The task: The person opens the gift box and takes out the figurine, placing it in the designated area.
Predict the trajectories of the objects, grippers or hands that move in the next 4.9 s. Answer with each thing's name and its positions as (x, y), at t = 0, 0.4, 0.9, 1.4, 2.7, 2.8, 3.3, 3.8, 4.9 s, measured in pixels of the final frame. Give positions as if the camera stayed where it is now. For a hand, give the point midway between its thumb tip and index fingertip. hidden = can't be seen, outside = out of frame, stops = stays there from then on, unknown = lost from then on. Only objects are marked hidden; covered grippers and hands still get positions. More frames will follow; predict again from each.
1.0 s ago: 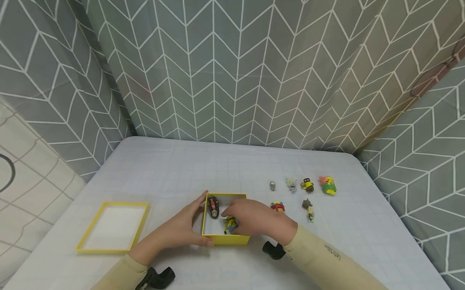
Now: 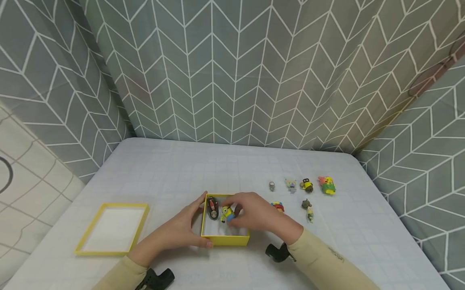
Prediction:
yellow and blue minion figurine: (227, 214) (242, 203) (266, 201) (289, 200) (324, 208) (324, 208) (324, 208) (322, 208) hidden
right hand: (222, 218) (239, 205) (262, 202) (287, 202) (322, 209) (322, 209) (323, 207) (324, 207) (265, 194)

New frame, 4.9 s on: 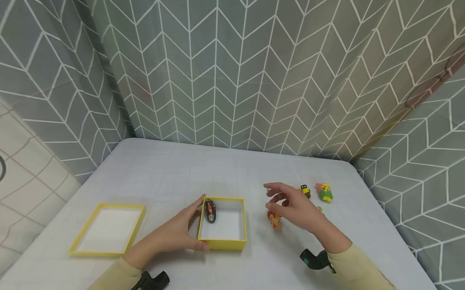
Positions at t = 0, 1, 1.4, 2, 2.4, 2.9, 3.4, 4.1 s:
dark-haired girl figurine: (210, 211) (212, 212) (212, 219) (210, 229) (214, 224) (215, 224) (215, 225) (219, 218)
right hand: (264, 199) (209, 214) (213, 220) (208, 231) (209, 229) (214, 227) (216, 232) (217, 221)

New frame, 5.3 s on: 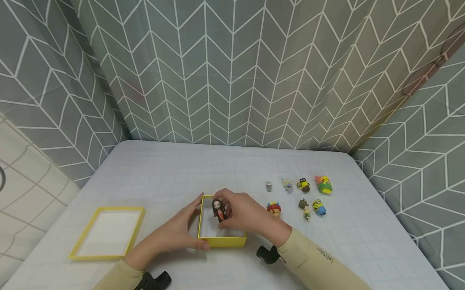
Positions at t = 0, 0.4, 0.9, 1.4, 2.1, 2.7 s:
dark-haired girl figurine: (220, 210) (221, 206) (247, 196) (280, 194) (322, 198) (340, 203)
right hand: (214, 216) (216, 211) (242, 199) (276, 195) (319, 198) (337, 204)

